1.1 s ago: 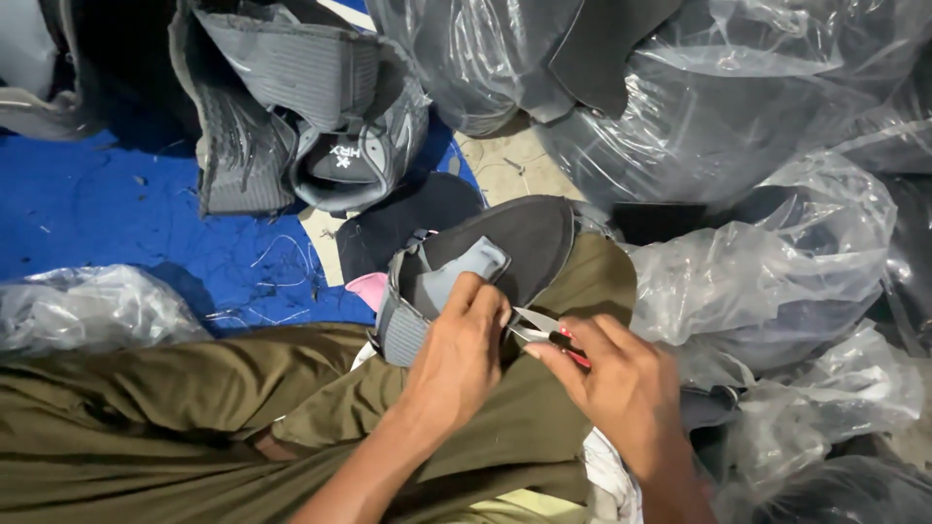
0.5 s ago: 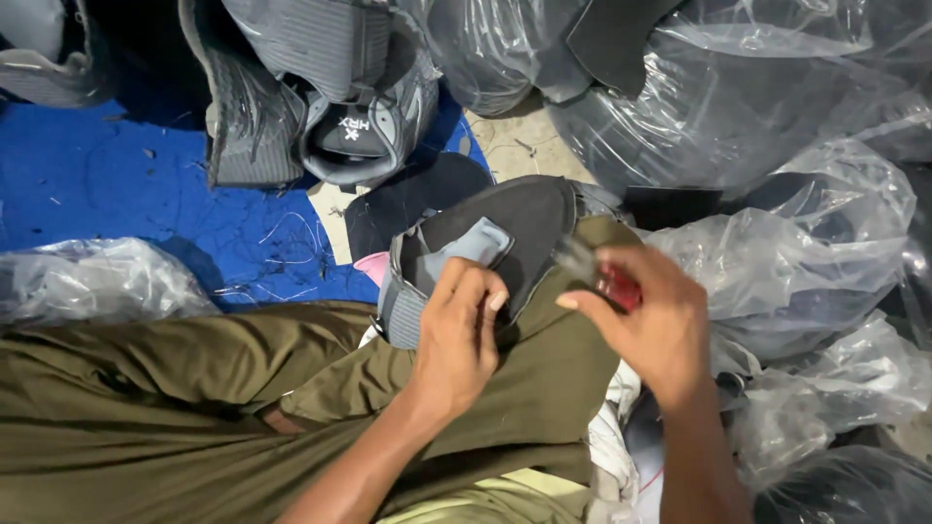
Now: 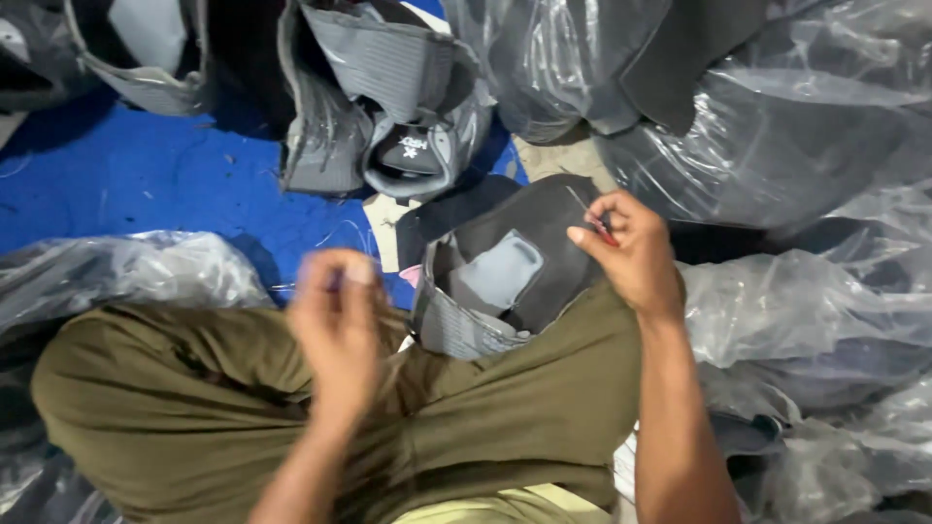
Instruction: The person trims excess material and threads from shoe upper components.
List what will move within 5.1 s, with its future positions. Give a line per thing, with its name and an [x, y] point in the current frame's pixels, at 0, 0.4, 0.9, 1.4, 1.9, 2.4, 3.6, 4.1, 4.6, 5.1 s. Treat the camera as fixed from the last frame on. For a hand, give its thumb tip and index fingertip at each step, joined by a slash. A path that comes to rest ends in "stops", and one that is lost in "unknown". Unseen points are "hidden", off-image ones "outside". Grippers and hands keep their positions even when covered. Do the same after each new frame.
gray shoe upper with black lining: [510, 266] [506, 264] [513, 260] [520, 252] [518, 252] [523, 245] [546, 208] [532, 234] [536, 221] [500, 218]
red-handled thread snips: [599, 226] [599, 224] [629, 213] [647, 196] [628, 205] [631, 204] [699, 202] [685, 202] [683, 206] [615, 217]
left hand: [370, 268]/[372, 272] [406, 298]/[392, 271] [434, 318]/[414, 276] [480, 365]/[464, 300] [512, 331]/[491, 301] [480, 293]/[469, 291] [498, 299]/[457, 244] [447, 297]/[429, 233] [467, 279]/[435, 215] [441, 270]/[400, 211]
right hand: [571, 232]/[586, 218] [572, 231]/[590, 221] [594, 221]/[618, 218] [608, 204]/[625, 202] [593, 208]/[607, 208] [594, 208]/[607, 207] [659, 203]/[675, 192] [638, 209]/[654, 200] [631, 214]/[649, 201] [571, 233]/[574, 200]

